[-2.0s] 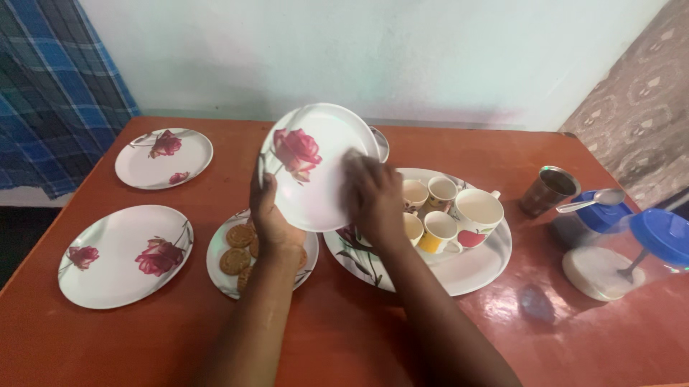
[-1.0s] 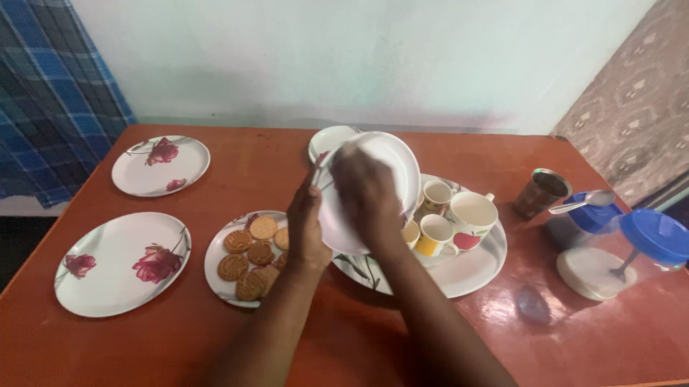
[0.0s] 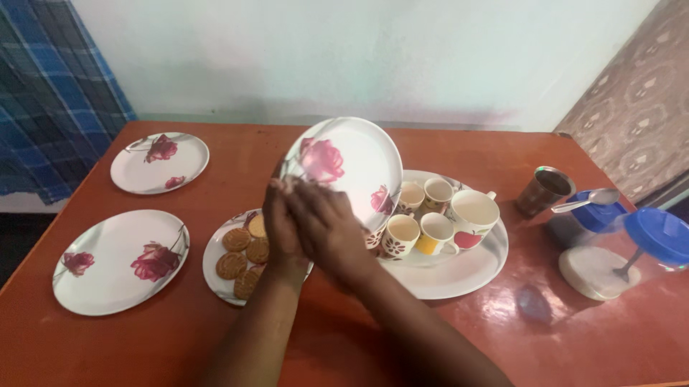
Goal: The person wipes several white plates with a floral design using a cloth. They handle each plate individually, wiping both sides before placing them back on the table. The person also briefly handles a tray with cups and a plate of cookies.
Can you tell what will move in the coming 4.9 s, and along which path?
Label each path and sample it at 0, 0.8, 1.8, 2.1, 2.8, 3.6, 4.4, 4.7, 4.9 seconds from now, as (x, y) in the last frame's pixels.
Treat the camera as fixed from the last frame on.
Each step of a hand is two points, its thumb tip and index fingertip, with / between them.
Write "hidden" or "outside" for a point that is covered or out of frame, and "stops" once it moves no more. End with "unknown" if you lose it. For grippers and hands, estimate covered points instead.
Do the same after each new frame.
white plate with rose design: (340, 177) (337, 174) (292, 161) (304, 167) (351, 183) (300, 177) (316, 176) (322, 167) (332, 173)
small brownish cloth: (291, 189) (292, 189) (288, 200) (342, 173) (332, 169) (285, 214) (391, 191) (398, 136) (312, 156)
left hand: (269, 180)/(301, 154) (261, 175)/(291, 185) (217, 176)/(239, 141) (233, 171)/(253, 145) (287, 180)/(313, 150) (235, 166)/(256, 147) (259, 182)/(276, 158) (272, 180)/(283, 160) (281, 186)/(296, 167)
right hand: (304, 217)/(293, 192) (305, 221)/(296, 187) (302, 220)/(285, 194) (342, 182)/(341, 158) (334, 185)/(331, 158) (303, 228)/(285, 206) (377, 171)/(380, 143) (417, 125)/(415, 104) (320, 161)/(326, 133)

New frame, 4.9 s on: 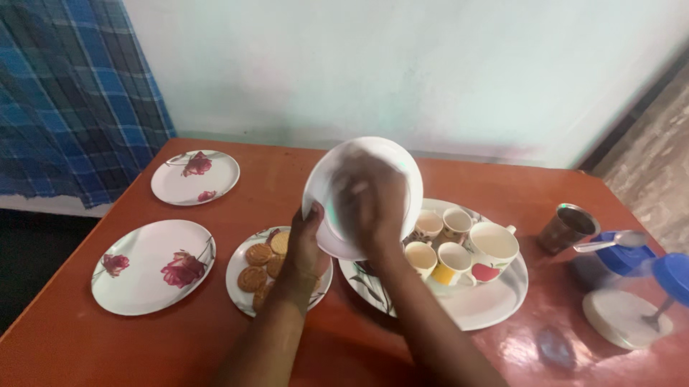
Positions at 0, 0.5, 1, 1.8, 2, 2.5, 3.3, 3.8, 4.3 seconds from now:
small brownish cloth: (347, 181) (377, 163) (340, 185) (383, 167) (386, 165) (391, 166) (394, 166) (319, 204) (346, 181)
left hand: (313, 206)/(328, 190) (316, 200)/(334, 186) (330, 210)/(338, 190) (346, 213)/(353, 197) (332, 208)/(345, 192) (312, 202)/(339, 189) (302, 199)/(329, 182) (288, 202)/(331, 192) (293, 203)/(336, 184)
right hand: (354, 186)/(361, 160) (374, 186)/(384, 152) (342, 210)/(342, 183) (379, 187)/(391, 157) (384, 186)/(398, 154) (392, 181)/(404, 153) (396, 182)/(408, 155) (322, 224)/(316, 199) (352, 208)/(341, 188)

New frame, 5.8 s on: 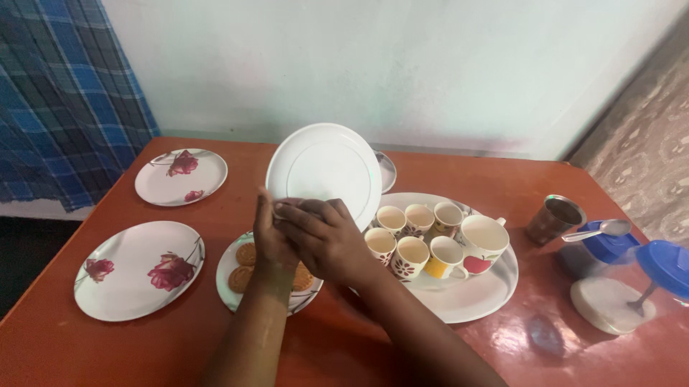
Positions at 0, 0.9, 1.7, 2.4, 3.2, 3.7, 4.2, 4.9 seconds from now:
white plate with rose design: (324, 181) (333, 190) (335, 193) (313, 180) (314, 182) (314, 181) (357, 147) (379, 153)
small brownish cloth: (285, 209) (347, 175) (370, 163) (323, 188) (301, 209) (363, 172) (336, 182) (376, 159)
left hand: (254, 192)/(300, 203) (275, 194)/(300, 177) (277, 192)/(302, 176) (250, 195)/(282, 175) (251, 193)/(288, 177) (255, 193)/(278, 174) (294, 150)/(327, 138) (323, 132)/(354, 129)
right hand: (293, 239)/(279, 221) (351, 194)/(341, 167) (373, 179)/(373, 150) (329, 211)/(323, 182) (305, 228)/(300, 206) (364, 193)/(361, 168) (335, 201)/(334, 180) (378, 180)/(376, 155)

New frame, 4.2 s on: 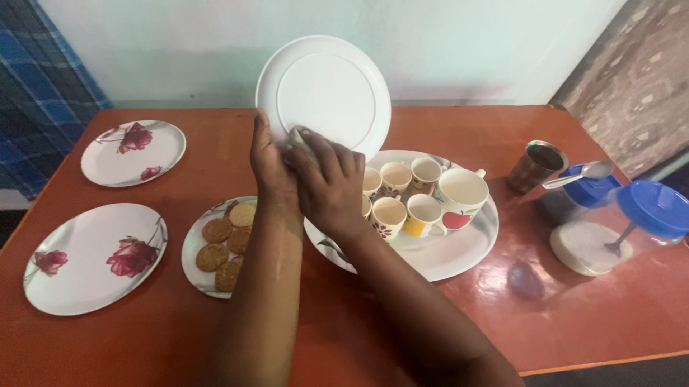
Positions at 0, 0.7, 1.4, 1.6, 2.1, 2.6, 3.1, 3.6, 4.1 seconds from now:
white plate with rose design: (323, 102) (347, 106) (361, 119) (360, 125) (361, 133) (357, 143) (343, 130) (325, 121) (330, 128)
small brownish cloth: (298, 142) (342, 113) (317, 118) (327, 113) (325, 111) (387, 107) (338, 114) (298, 131) (357, 116)
left hand: (252, 109)/(289, 93) (281, 85)/(318, 80) (300, 97)/(322, 106) (301, 99)/(329, 104) (312, 96)/(335, 104) (315, 101)/(329, 107) (285, 97)/(312, 101) (260, 93)/(290, 97) (270, 96)/(293, 98)
right hand: (299, 164)/(294, 140) (347, 138)/(342, 108) (321, 143)/(317, 114) (325, 138)/(323, 112) (331, 139)/(324, 111) (383, 119)/(386, 92) (336, 137)/(334, 108) (307, 161)/(296, 135) (355, 133)/(353, 108)

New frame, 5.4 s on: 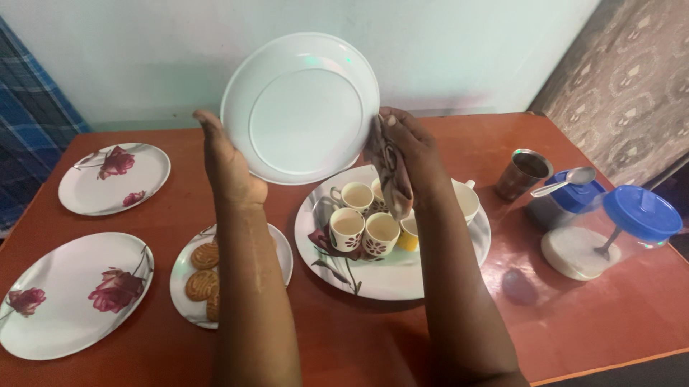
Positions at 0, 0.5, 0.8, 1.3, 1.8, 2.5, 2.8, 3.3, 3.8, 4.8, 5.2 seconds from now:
white plate with rose design: (300, 109) (315, 118) (303, 127) (314, 137) (340, 144) (346, 158) (332, 136) (322, 137) (324, 147) (313, 174) (323, 166)
small brownish cloth: (390, 167) (397, 178) (372, 134) (378, 148) (295, 135) (329, 114) (365, 110) (306, 124) (274, 147) (333, 143) (278, 197)
left hand: (196, 119)/(227, 98) (221, 113)/(243, 119) (229, 107)/(253, 92) (258, 110)/(263, 81) (278, 105)/(302, 101) (299, 112)/(323, 104) (276, 99)/(293, 79) (244, 124)/(275, 115) (246, 139)/(278, 134) (240, 164)/(276, 152) (242, 176)/(292, 171)
right hand: (391, 120)/(375, 114) (382, 130)/(389, 123) (372, 144)/(363, 125) (390, 120)/(403, 119) (298, 172)/(285, 139) (332, 147)/(330, 112) (365, 128)/(362, 97) (316, 154)/(303, 118) (287, 186)/(272, 154) (340, 164)/(328, 140) (295, 233)/(276, 202)

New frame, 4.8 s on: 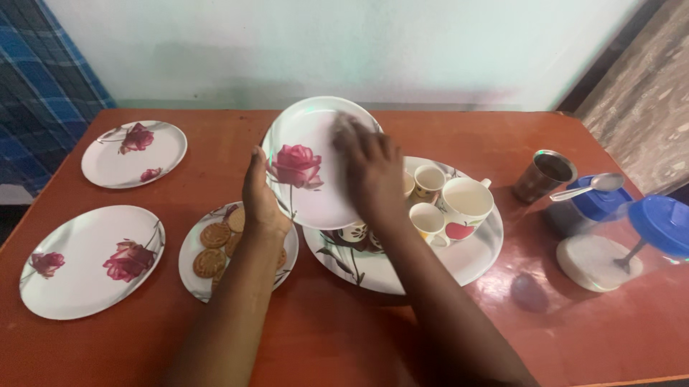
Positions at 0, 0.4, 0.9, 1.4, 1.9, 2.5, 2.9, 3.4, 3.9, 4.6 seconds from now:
white plate with rose design: (322, 162) (332, 155) (329, 160) (317, 154) (324, 156) (353, 169) (367, 184) (355, 171) (327, 155) (369, 185)
small brownish cloth: (343, 132) (286, 183) (362, 151) (319, 169) (301, 182) (338, 148) (382, 138) (349, 142) (302, 198) (365, 144)
left hand: (251, 149)/(287, 139) (252, 161)/(301, 159) (256, 161)/(284, 146) (242, 165)/(278, 147) (246, 160)/(288, 147) (283, 158)/(307, 155) (308, 165)/(327, 165) (283, 158)/(303, 167) (249, 155)/(295, 152) (320, 168)/(327, 145)
right hand: (350, 154)/(339, 129) (301, 219)/(284, 188) (368, 171)/(361, 144) (333, 197)/(316, 170) (317, 211)/(299, 182) (342, 180)/(337, 150) (379, 153)/(380, 129) (355, 177)/(354, 139) (326, 222)/(294, 211) (364, 160)/(362, 136)

